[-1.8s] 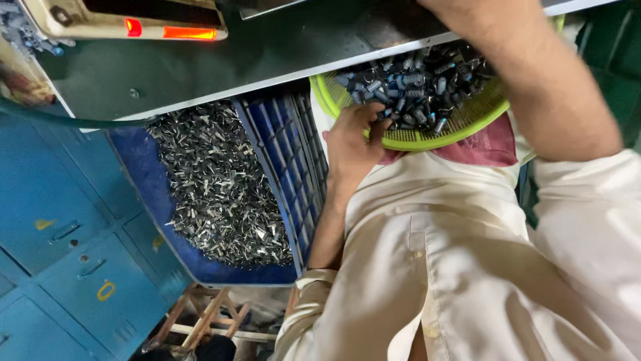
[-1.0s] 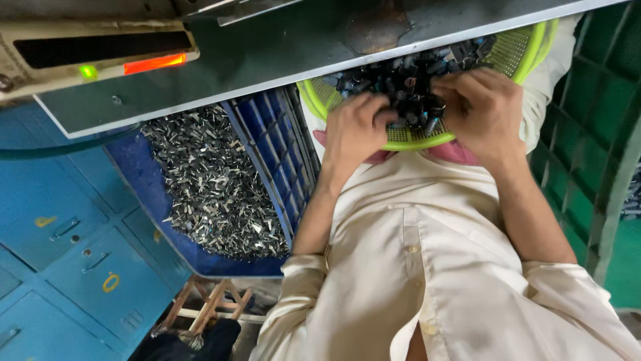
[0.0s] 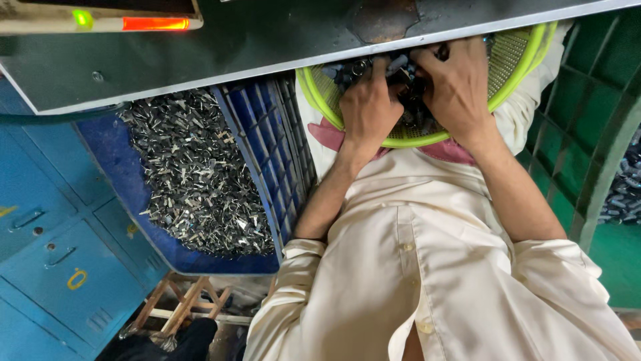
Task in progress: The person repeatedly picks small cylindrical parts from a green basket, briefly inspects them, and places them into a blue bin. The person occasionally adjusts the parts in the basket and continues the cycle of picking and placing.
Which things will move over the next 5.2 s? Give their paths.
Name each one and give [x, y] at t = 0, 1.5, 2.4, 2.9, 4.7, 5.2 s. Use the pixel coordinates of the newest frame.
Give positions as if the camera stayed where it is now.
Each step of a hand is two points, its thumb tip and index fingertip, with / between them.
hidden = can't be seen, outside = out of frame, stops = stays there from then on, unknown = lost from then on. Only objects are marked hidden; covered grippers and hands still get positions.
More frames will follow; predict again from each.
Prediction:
green plastic basket: [423, 85] [423, 85] [423, 85] [423, 85] [423, 85] [418, 71]
gray cylindrical part with blue end: hidden [410, 123] [415, 117] [429, 107] hidden hidden
small black-headed key: hidden hidden [398, 137] [368, 124] hidden hidden
left hand: [393, 87]/[387, 61] [397, 140]/[400, 126] [387, 139]/[396, 122] [373, 127]/[371, 117] [361, 159]/[360, 147] [353, 118]/[327, 100]
right hand: [430, 76]/[422, 60] [417, 116]/[416, 111] [413, 126]/[436, 113] [435, 103]/[448, 93] [410, 110]/[433, 91] unknown

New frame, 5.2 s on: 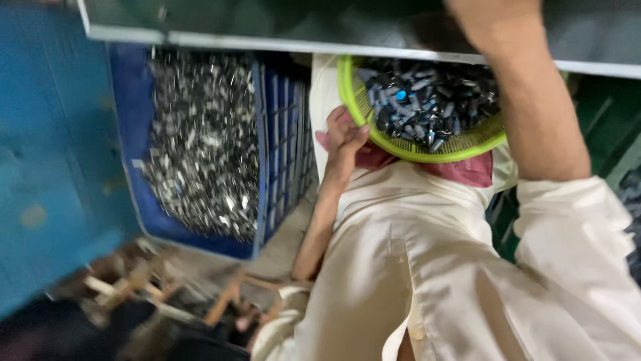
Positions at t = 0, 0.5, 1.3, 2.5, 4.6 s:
green plastic basket: [436, 102] [431, 95] [436, 79] [418, 101] [418, 101]
left hand: [368, 127]/[349, 107] [387, 126]/[366, 111] [440, 160]/[429, 154] [354, 122]/[356, 112] [337, 128]/[351, 137]

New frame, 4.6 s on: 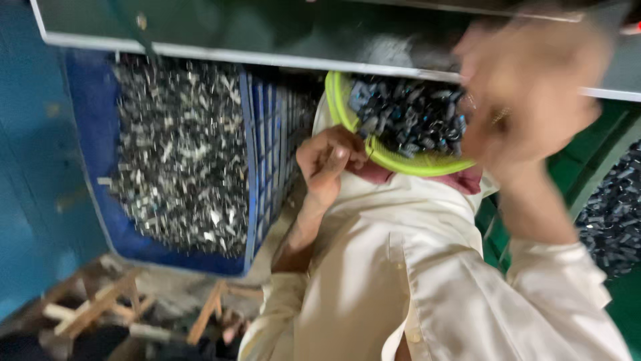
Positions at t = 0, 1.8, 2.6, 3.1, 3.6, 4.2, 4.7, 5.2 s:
small black-headed key: hidden hidden [402, 146] [380, 129] hidden hidden hidden hidden
left hand: [342, 145]/[353, 152] [389, 109]/[401, 100] [406, 146]/[406, 136] [375, 130]/[377, 122] [333, 148]/[351, 149] [391, 147]/[387, 136] [174, 172]/[183, 212] [260, 111]/[260, 64]
right hand: [462, 92]/[471, 78] [484, 84]/[478, 82] [425, 137]/[448, 125] unknown

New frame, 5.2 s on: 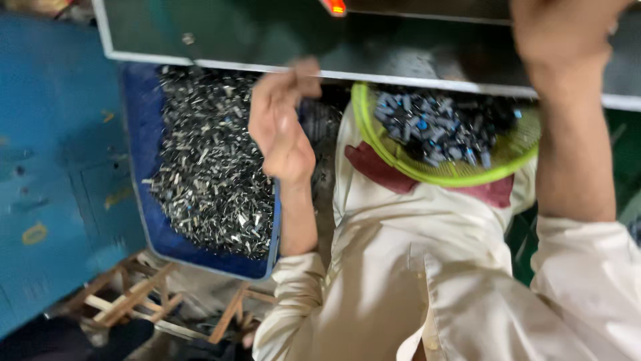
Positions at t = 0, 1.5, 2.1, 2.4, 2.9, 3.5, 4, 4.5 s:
left hand: [288, 118]/[290, 76] [432, 133]/[437, 125] outside outside outside outside outside outside
right hand: [539, 3]/[537, 8] [453, 130]/[460, 132] [512, 64]/[518, 64] [511, 66]/[512, 63] [507, 61]/[516, 59] stops

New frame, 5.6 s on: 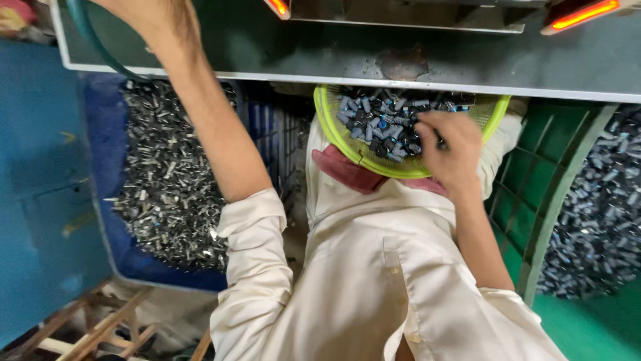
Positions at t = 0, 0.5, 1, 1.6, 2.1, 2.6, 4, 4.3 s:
right hand: [423, 123]/[425, 117] [366, 140]/[349, 118] [402, 137]/[419, 129] [402, 132]/[426, 117] unknown

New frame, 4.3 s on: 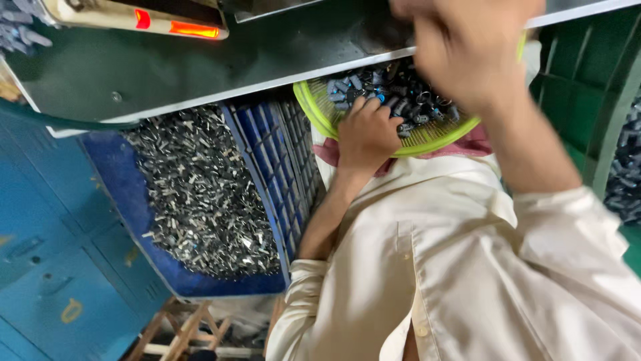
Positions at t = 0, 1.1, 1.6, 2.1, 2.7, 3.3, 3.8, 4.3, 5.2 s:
gray cylindrical part with blue end: hidden hidden [358, 151] [370, 140] [387, 128] [419, 84] hidden hidden hidden
left hand: [401, 115]/[389, 122] [353, 146]/[355, 142] [320, 170]/[346, 171] [336, 157]/[353, 162] [369, 146]/[360, 135] [174, 223]/[193, 227] [365, 115]/[361, 107] [369, 87]/[373, 81] [379, 134]/[376, 123]
right hand: [434, 11]/[416, 6] [442, 42]/[467, 41] unknown

